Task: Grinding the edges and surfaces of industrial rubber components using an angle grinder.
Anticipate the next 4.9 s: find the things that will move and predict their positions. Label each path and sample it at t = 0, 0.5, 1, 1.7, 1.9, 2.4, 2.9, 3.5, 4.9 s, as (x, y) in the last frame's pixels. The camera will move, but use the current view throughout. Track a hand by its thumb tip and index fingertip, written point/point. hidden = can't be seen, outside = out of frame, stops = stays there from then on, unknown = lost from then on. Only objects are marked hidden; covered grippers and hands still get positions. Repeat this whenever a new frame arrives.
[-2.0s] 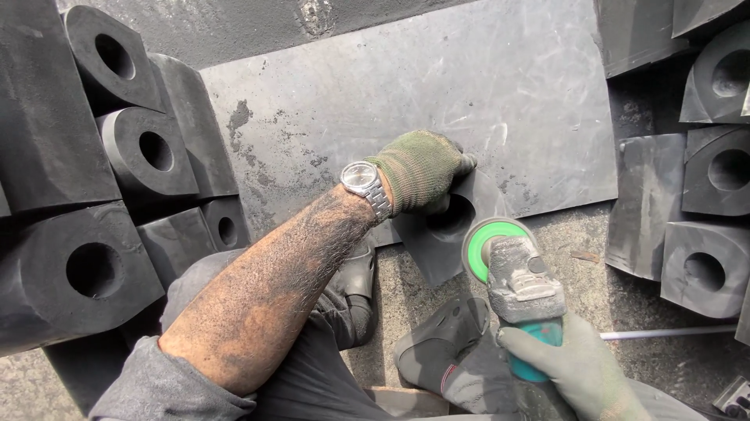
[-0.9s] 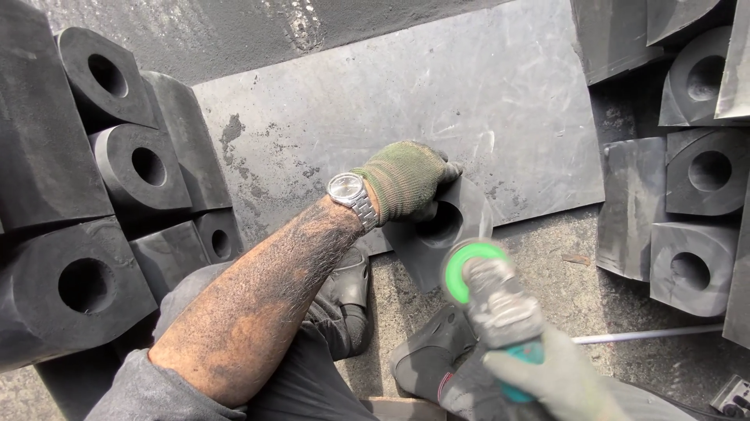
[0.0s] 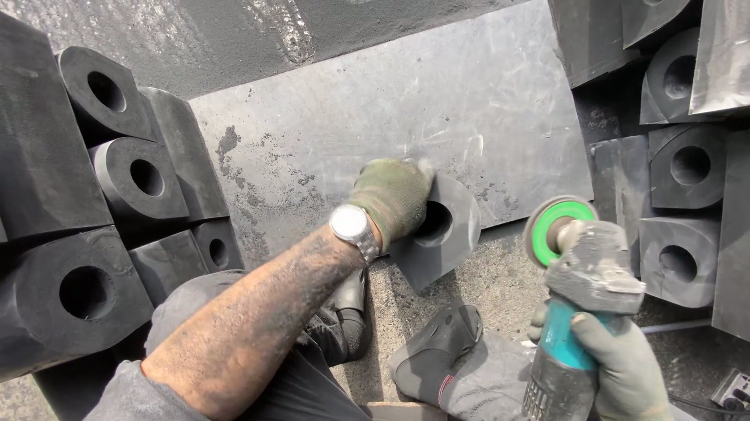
teal angle grinder with green disc: (584, 306) (553, 315) (471, 355) (484, 325) (504, 304) (508, 321) (482, 343) (484, 343) (505, 332)
black D-shaped rubber block with hole: (431, 232) (427, 233) (416, 229) stops
left hand: (422, 208)/(417, 182) (435, 195)/(440, 185) (413, 205)/(412, 177) (409, 208)/(407, 175) (408, 205)/(408, 173) (411, 202)/(411, 173) (406, 198)/(409, 171) (407, 200)/(409, 171) (407, 200)/(406, 178)
right hand: (574, 317)/(557, 297) (530, 345)/(542, 325) (457, 393)/(475, 338) (462, 359)/(478, 329) (477, 341)/(489, 328) (481, 359)/(494, 331) (461, 378)/(476, 336) (466, 378)/(485, 334) (475, 367)/(500, 342)

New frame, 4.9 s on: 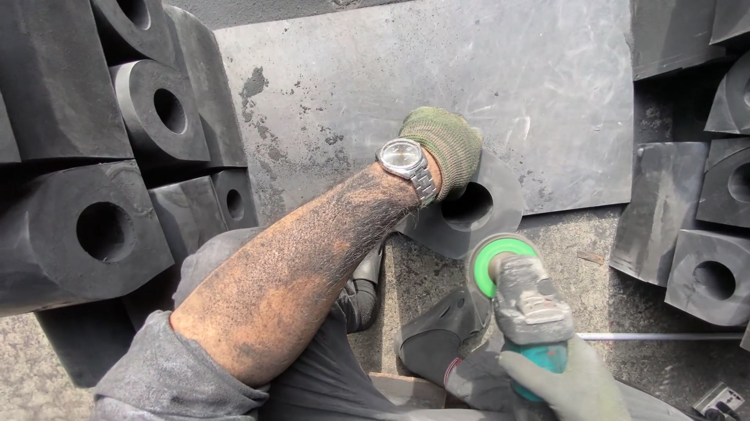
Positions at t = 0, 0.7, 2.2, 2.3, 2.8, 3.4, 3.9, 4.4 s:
teal angle grinder with green disc: (534, 327) (466, 341) (543, 321) (523, 330) (523, 325) (503, 327) (501, 328) (576, 332)
left hand: (454, 178)/(455, 155) (459, 182)/(458, 156) (459, 179)/(462, 150) (459, 179)/(462, 150) (462, 178)/(463, 154) (465, 160)/(483, 145) (468, 159)/(485, 143) (461, 181)/(455, 151)
right hand: (501, 359)/(524, 336) (441, 369)/(462, 342) (507, 350)/(527, 337) (490, 359)/(506, 335) (493, 354)/(516, 326) (476, 355)/(497, 331) (473, 357)/(497, 329) (546, 353)/(562, 338)

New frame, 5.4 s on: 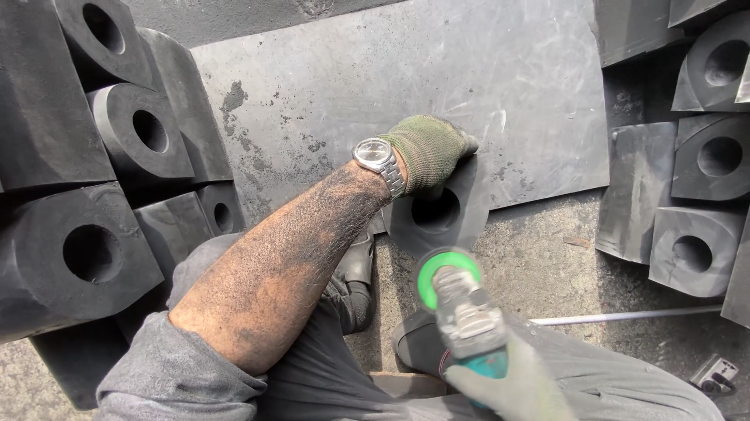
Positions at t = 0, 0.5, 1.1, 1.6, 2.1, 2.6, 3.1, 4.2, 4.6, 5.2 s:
teal angle grinder with green disc: (473, 337) (473, 326) (448, 323) (467, 336) (472, 343) (497, 339) (512, 343) (550, 336) (466, 353) (509, 331)
black D-shaped rubber block with hole: (438, 210) (439, 210) (440, 211) (442, 209) (439, 212) (439, 211) (456, 214) (469, 210) (452, 211) (437, 215)
left hand: (449, 165)/(465, 151) (448, 167)/(461, 157) (442, 177)/(459, 161) (444, 174)/(459, 158) (437, 185)/(454, 164) (433, 195)/(452, 164) (481, 180)/(488, 176) (454, 174)/(450, 159) (447, 177)/(464, 153) (431, 191)/(479, 159)
right hand: (450, 366)/(472, 329) (451, 357)/(469, 324) (426, 354)/(443, 317) (444, 365)/(466, 334) (449, 374)/(472, 339) (473, 366)/(492, 343) (481, 373)/(504, 344) (515, 356)/(527, 346) (438, 385)/(461, 345) (477, 356)/(500, 337)

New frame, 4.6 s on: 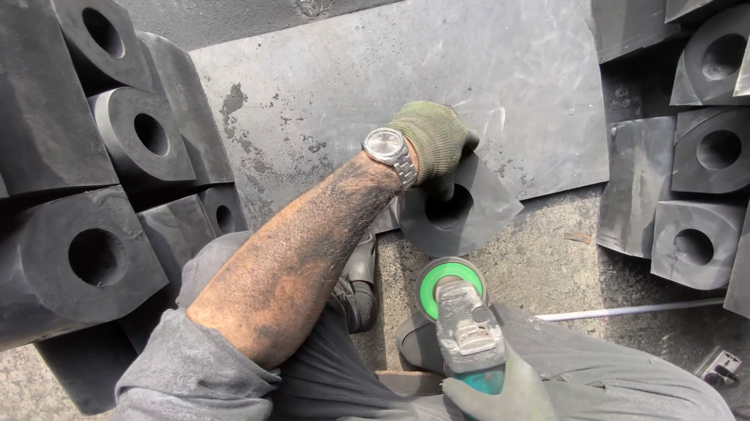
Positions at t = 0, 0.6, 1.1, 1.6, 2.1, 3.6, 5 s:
teal angle grinder with green disc: (472, 349) (514, 325) (498, 329) (509, 315) (527, 297) (483, 306) (566, 311)
black D-shaped rubber block with hole: (454, 207) (439, 212) stops
left hand: (448, 173)/(464, 148) (432, 188)/(479, 154) (436, 181)/(479, 153) (434, 178)/(477, 153) (429, 184)/(475, 145) (438, 147)/(453, 138) (438, 153)/(451, 141)
right hand: (445, 380)/(466, 340) (483, 351)/(506, 332) (472, 358)/(493, 335) (483, 343)/(500, 322) (499, 326)/(507, 314) (462, 341)/(475, 319) (537, 331)/(534, 326)

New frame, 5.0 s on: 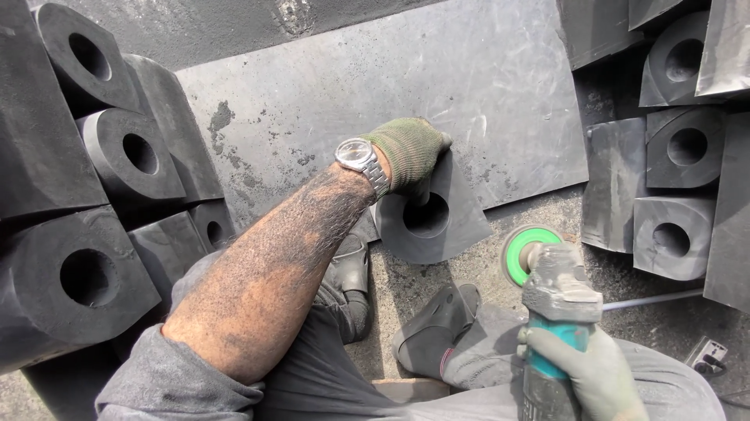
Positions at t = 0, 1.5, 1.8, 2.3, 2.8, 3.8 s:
teal angle grinder with green disc: (559, 312) (487, 326) (472, 327) (450, 307) (515, 306) (659, 291)
black D-shaped rubber block with hole: (430, 218) (432, 217) (431, 216) (436, 209) (434, 213) (448, 214)
left hand: (427, 163)/(439, 151) (438, 151)/(447, 149) (438, 150)/(447, 149) (441, 147)/(449, 147) (439, 148)/(449, 148) (430, 182)/(431, 151)
right hand: (531, 334)/(530, 329) (459, 354)/(481, 326) (450, 361)/(475, 323) (422, 340)/(449, 313) (489, 336)/(501, 326) (636, 280)/(618, 270)

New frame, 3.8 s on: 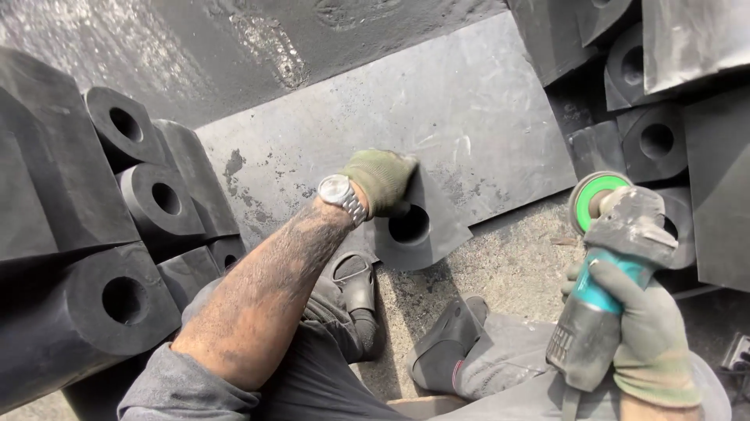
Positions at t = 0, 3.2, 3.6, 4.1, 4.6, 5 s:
teal angle grinder with green disc: (612, 274) (602, 410) outside hidden hidden hidden
black D-shaped rubber block with hole: (415, 225) (445, 220) (445, 220) (429, 222) (412, 190) (358, 161)
left hand: (403, 200)/(401, 173) (442, 169)/(459, 141) (423, 258)/(431, 212) (420, 283)/(409, 242) (400, 258)/(355, 250) (378, 193)/(341, 210)
right hand: (595, 267)/(584, 262) (574, 389)/(593, 420) (732, 361)/(721, 365) (498, 261)/(505, 263) (442, 223)/(435, 214) (424, 199)/(395, 210)

